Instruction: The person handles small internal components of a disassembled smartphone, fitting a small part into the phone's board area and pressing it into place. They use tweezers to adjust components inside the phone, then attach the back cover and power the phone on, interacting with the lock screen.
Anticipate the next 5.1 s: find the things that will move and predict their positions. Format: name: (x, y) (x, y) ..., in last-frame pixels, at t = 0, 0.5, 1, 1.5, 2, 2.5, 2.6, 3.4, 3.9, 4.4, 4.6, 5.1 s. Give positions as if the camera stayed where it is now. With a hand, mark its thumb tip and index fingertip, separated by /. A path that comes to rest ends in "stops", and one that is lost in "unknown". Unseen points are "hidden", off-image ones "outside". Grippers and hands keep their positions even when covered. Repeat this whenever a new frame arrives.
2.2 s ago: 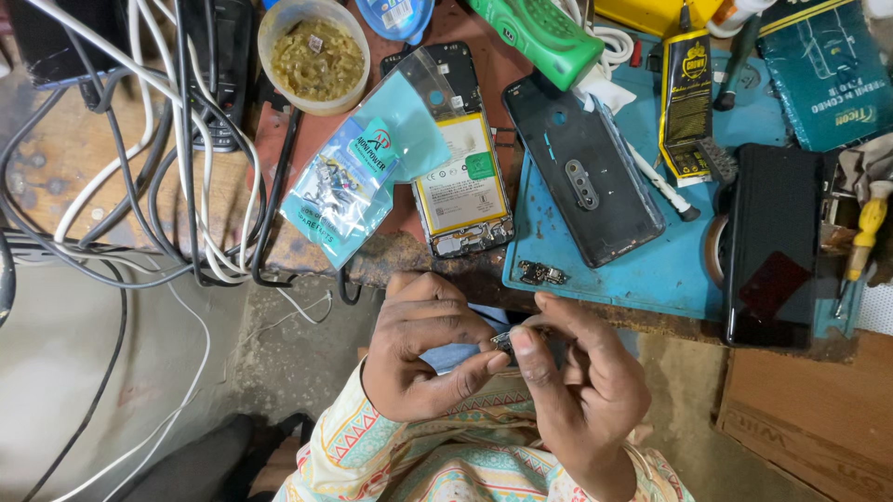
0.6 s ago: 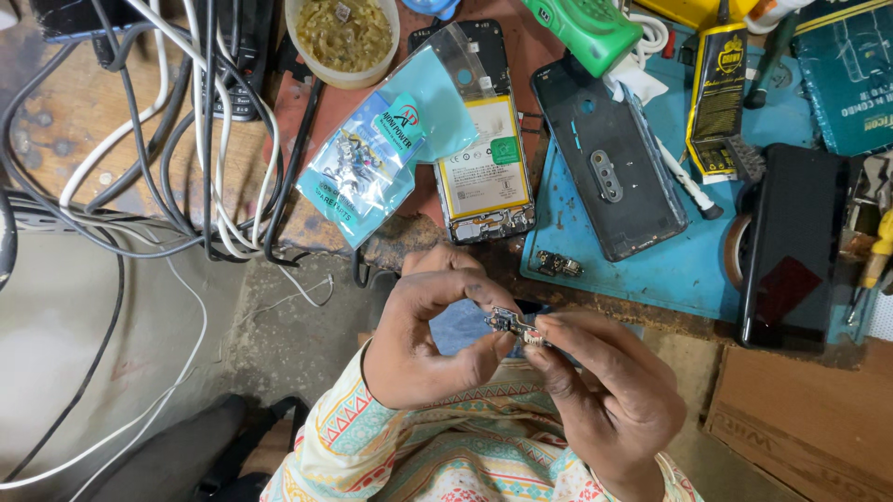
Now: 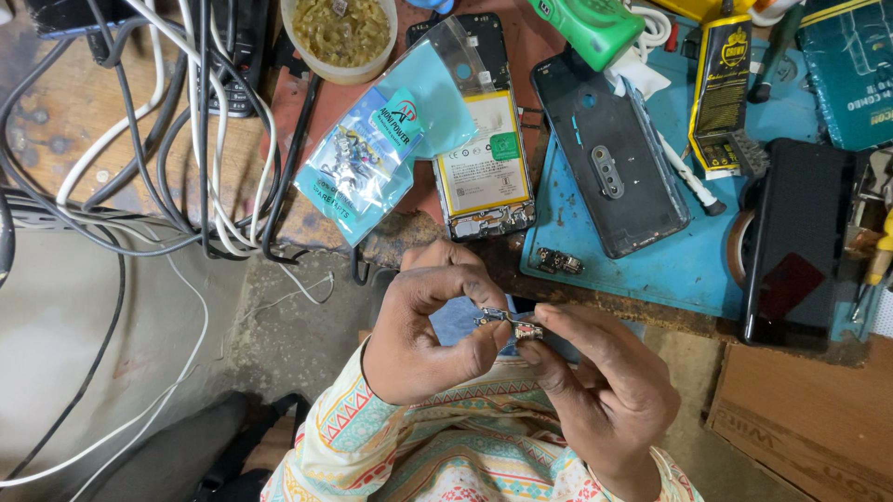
small black circuit board: (509, 322) (508, 325) (635, 329) hidden hidden hidden hidden hidden hidden hidden hidden hidden
small black circuit board: (347, 160) (347, 160) hidden hidden hidden hidden hidden (518, 283) (491, 313) (494, 328) (509, 344) (527, 342)
teal plastic spare-parts pouch: (380, 145) (380, 145) (380, 116) (382, 120) (463, 280) (511, 350) (468, 321) (381, 149) stops
small blue and white packet: (350, 158) (350, 158) (347, 132) (347, 145) (436, 217) (531, 295) (551, 312) (553, 288) (515, 318) (519, 328) (536, 331) (549, 328)
left hand: (498, 342)/(493, 320) (500, 344)/(493, 326) (406, 223)/(351, 169) (404, 183)/(319, 83) (438, 327)/(428, 218) (452, 386)/(498, 276) (432, 367)/(457, 250) (422, 270)/(400, 238) (475, 335)/(481, 324) (452, 318)/(482, 285) (475, 342)/(509, 302) (498, 334)/(516, 297)
right hand: (529, 348)/(552, 306) (526, 350)/(548, 316) (659, 332)/(654, 295) (615, 304)/(591, 294) (594, 287)/(570, 270) (553, 353)/(557, 297) (612, 305)/(591, 289) (598, 313)/(605, 306) (541, 335)/(534, 306) (533, 344)/(525, 312) (551, 332)/(533, 305) (563, 313)/(548, 299)

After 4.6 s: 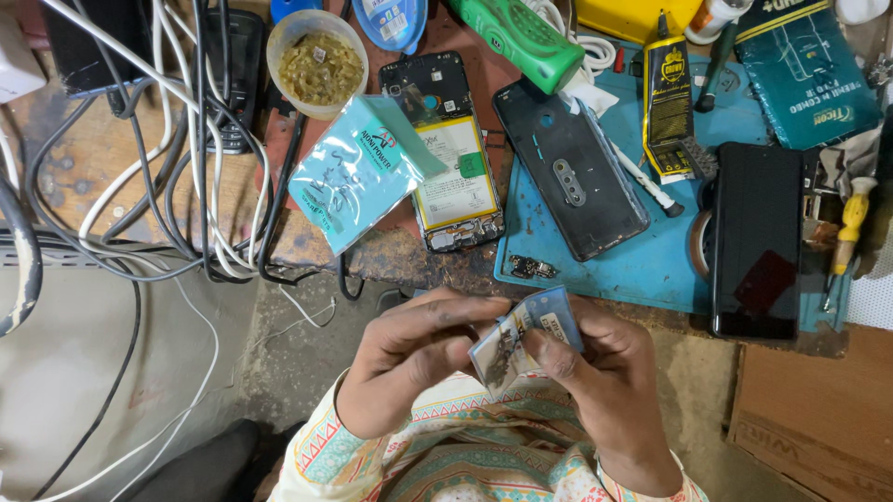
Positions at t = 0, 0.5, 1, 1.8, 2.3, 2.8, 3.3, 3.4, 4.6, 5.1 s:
small black circuit board: (502, 354) (520, 351) (530, 332) (531, 309) (501, 336) (487, 301) hidden hidden (525, 238) (525, 238)
small blue and white packet: (525, 339) (538, 335) (546, 325) (551, 308) (560, 321) (678, 314) (662, 313) (659, 315) (455, 364) (502, 370)
left hand: (462, 349)/(495, 311) (485, 342)/(499, 305) (475, 338)/(472, 338) (519, 342)/(522, 306) (527, 344)/(509, 336) (497, 318)/(485, 286) (517, 245)/(508, 231) (513, 240)/(502, 226) (444, 367)/(444, 345) (482, 354)/(489, 358)
right hand: (538, 339)/(522, 314) (550, 321)/(537, 308) (564, 304)/(566, 299) (557, 308)/(572, 295) (576, 317)/(593, 308) (685, 316)/(700, 325) (671, 318)/(686, 322) (667, 318)/(683, 323) (536, 395)/(522, 378) (525, 397)/(545, 384)

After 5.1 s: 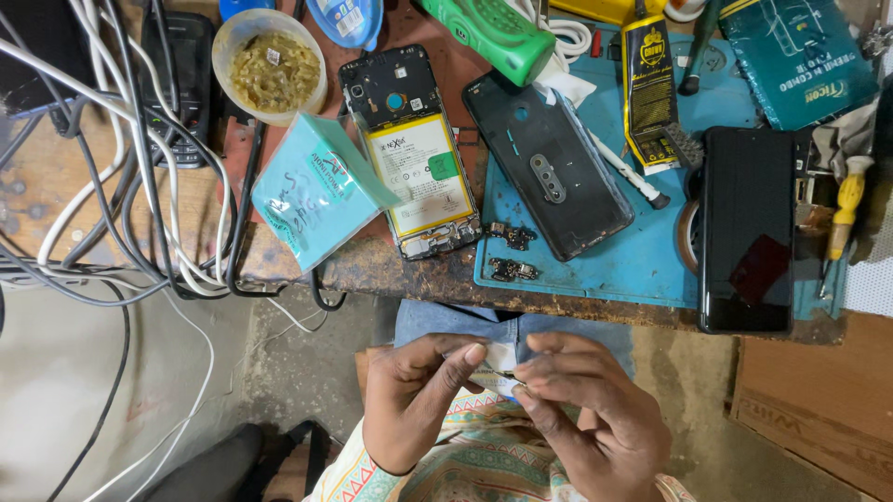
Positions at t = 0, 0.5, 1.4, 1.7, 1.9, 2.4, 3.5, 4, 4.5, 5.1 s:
teal plastic spare-parts pouch: (320, 190) (320, 190) (320, 190) (320, 190) (320, 190) (320, 190) (320, 190) (320, 190) (341, 273) (481, 340)
small blue and white packet: (495, 368) (508, 402) (498, 401) (492, 389) (489, 391) (490, 391) (489, 384) (509, 376) (531, 404) (579, 303)
left hand: (474, 354)/(482, 357) (496, 370)/(492, 389) (509, 404)/(509, 389) (508, 395)/(506, 392) (510, 399)/(493, 400) (508, 398)/(512, 377) (461, 357)/(490, 343) (444, 332)/(412, 294) (315, 256)/(302, 226) (473, 360)/(481, 304)
right hand: (519, 396)/(537, 383) (536, 380)/(547, 354) (524, 367)/(542, 339) (528, 370)/(548, 342) (522, 375)/(536, 350) (513, 381)/(518, 351) (516, 389)/(520, 340) (527, 370)/(528, 345) (537, 415)/(549, 381) (587, 325)/(601, 296)

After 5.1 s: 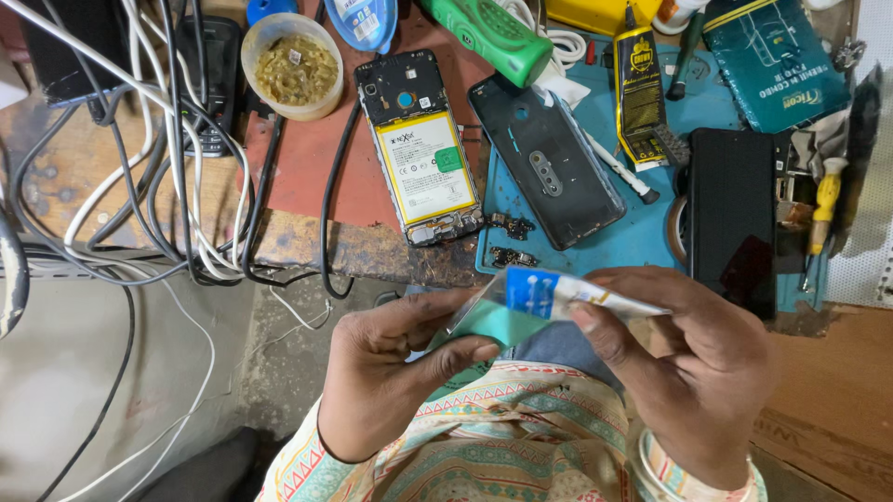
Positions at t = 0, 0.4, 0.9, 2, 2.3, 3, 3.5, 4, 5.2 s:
small black circuit board: (511, 224) (511, 224) (511, 224) (511, 224) (506, 224) (525, 232) (539, 269) (559, 278) (531, 243)
teal plastic spare-parts pouch: (481, 328) (492, 366) (528, 404) (794, 86) stops
small blue and white packet: (575, 294) (565, 327) (558, 382) hidden hidden hidden hidden hidden hidden
opened smartphone with exposed battery: (419, 148) (419, 148) (419, 148) (419, 148) (419, 148) (424, 142) (417, 138) (410, 135) (419, 293)
left hand: (473, 350)/(481, 298) (490, 375)/(496, 322) (514, 419)/(527, 358) (402, 262)/(386, 243) (409, 198)/(358, 175) (463, 174)/(345, 107) (435, 153)/(385, 117) (424, 153)/(383, 122) (462, 332)/(479, 294)
right hand: (583, 315)/(597, 287) (555, 357)/(538, 317) (536, 400)/(519, 316) (694, 249)/(720, 240) (518, 247)/(525, 218) (530, 252)/(541, 229) (549, 288)/(554, 261) (559, 294)/(569, 272) (549, 278)/(565, 244)

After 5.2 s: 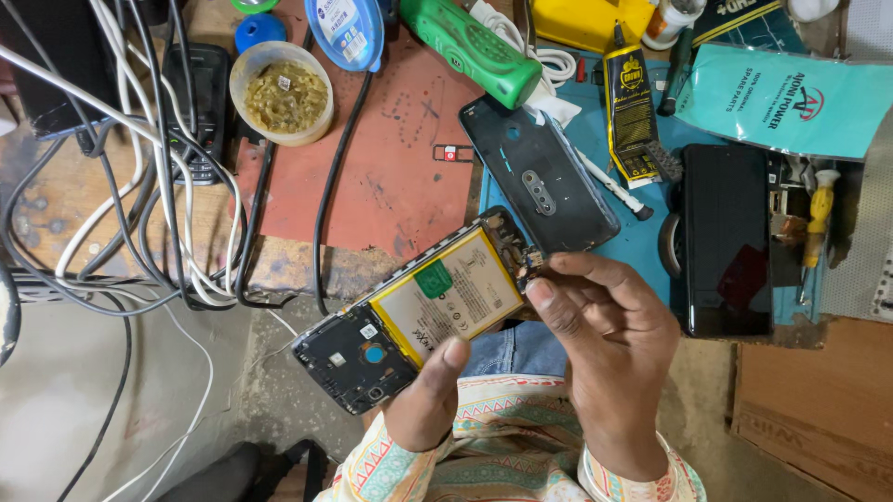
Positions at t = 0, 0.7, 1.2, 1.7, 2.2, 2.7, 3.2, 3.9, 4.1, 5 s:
small black circuit board: (526, 262) (530, 245) (581, 138) (485, 122) (466, 138) (462, 144) stops
opened smartphone with exposed battery: (416, 312) (467, 327) (441, 223) (448, 233) stops
left hand: (460, 348)/(477, 307) (456, 322)/(483, 251) (436, 207)/(450, 160) (451, 220)/(461, 172) (455, 220)/(465, 167) (458, 224)/(467, 165) (459, 231)/(469, 173) stops
right hand: (546, 293)/(561, 259) (551, 274)/(550, 234) (606, 160)/(599, 141) (506, 143)/(510, 114) (483, 150)/(487, 120) (476, 153)/(482, 125) (474, 156)/(481, 120) (489, 161)/(489, 127) (485, 169)/(487, 127) (492, 175)/(471, 141)

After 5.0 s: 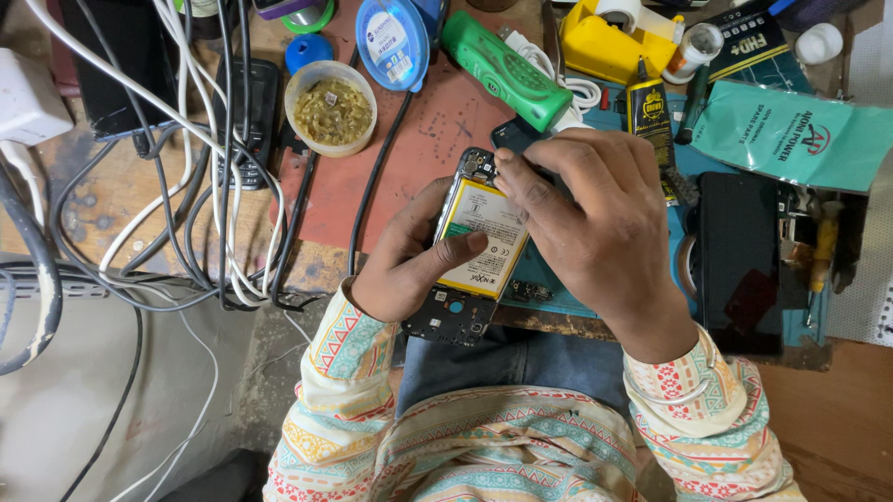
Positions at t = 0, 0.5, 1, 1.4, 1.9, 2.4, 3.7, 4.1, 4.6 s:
small black circuit board: (484, 167) (485, 167) (485, 167) (500, 179) (497, 180) (515, 185) stops
opened smartphone with exposed battery: (473, 248) (473, 249) (475, 248) (483, 258) stops
left hand: (479, 245)/(487, 189) (482, 245)/(490, 191) (484, 247)/(493, 190) (487, 258)/(502, 202) (492, 261)/(506, 206) (486, 261)/(499, 204) (497, 271)/(513, 216) (495, 266)/(511, 213) (493, 260)/(508, 206)
right hand: (514, 192)/(499, 160) (509, 190)/(507, 160) (509, 186)/(506, 161) (523, 177)/(522, 129) (517, 180)/(520, 132) (541, 205)/(551, 131) (515, 211)/(518, 138) (527, 201)/(527, 135) (615, 198)/(620, 105)

